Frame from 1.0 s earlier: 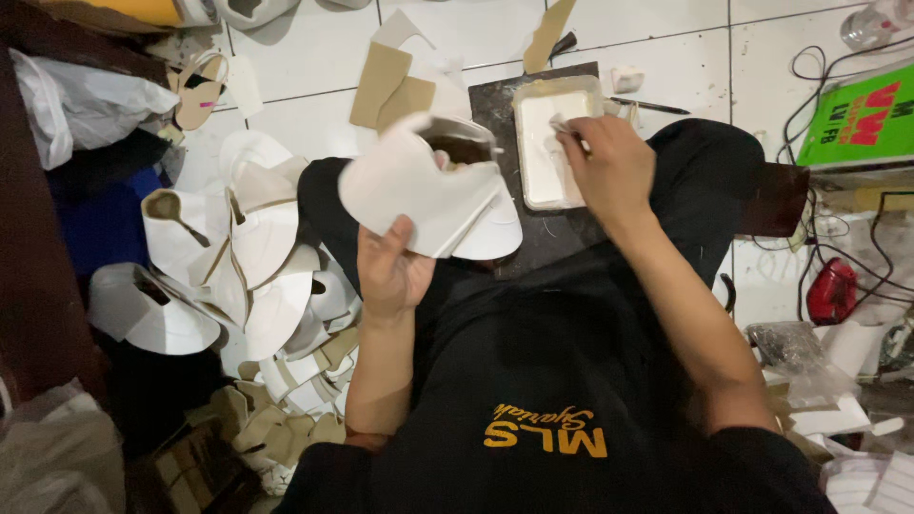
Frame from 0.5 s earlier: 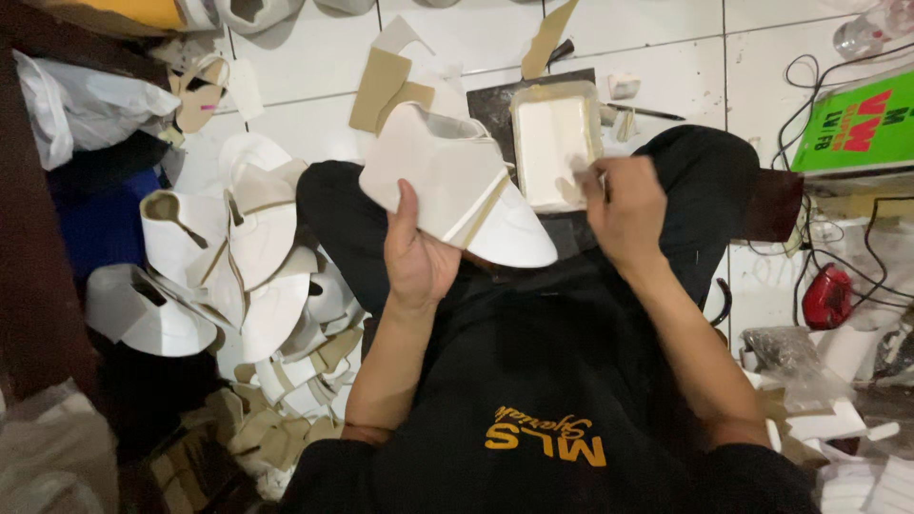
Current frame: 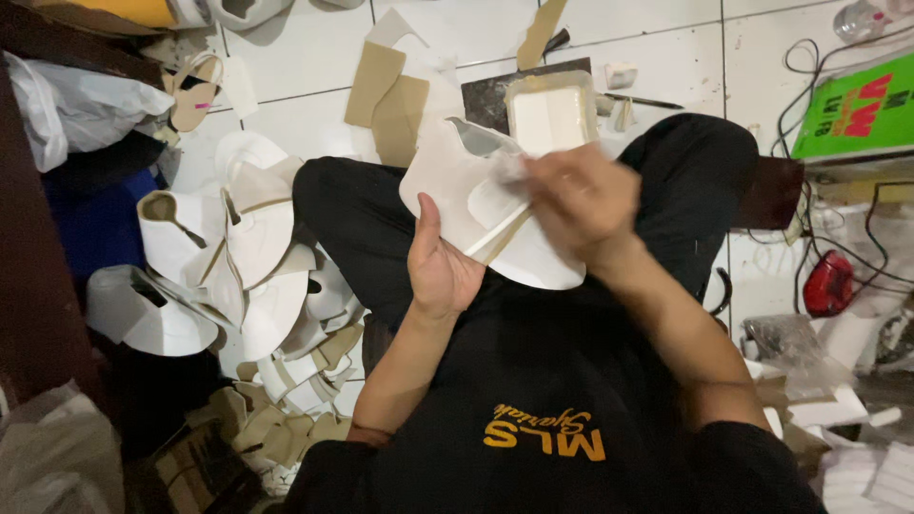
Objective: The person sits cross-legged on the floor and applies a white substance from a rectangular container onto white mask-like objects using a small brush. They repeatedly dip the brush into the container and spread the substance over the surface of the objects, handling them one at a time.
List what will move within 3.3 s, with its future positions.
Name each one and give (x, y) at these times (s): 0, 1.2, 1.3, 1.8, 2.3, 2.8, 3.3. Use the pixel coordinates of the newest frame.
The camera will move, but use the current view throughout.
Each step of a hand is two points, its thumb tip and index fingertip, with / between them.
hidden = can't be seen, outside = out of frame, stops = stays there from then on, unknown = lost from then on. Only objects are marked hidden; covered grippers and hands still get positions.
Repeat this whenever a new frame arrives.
white shoe upper: (478, 200) (476, 179) (477, 201) (486, 212) (491, 191) (491, 208) (487, 183)
small glue applicator: (511, 170) (516, 153) (516, 151) (564, 157) (540, 164) (516, 170) (474, 221)
left hand: (421, 201)/(450, 163) (431, 220)/(493, 186) (426, 219)/(479, 180) (411, 206)/(462, 167) (426, 226)/(506, 187) (425, 235)/(485, 194) (415, 234)/(485, 192)
right hand: (525, 178)/(529, 177) (484, 250)/(476, 235) (529, 167)/(532, 154) (571, 180)/(580, 171) (510, 214)/(511, 204) (530, 180)/(542, 181) (485, 238)/(490, 235)

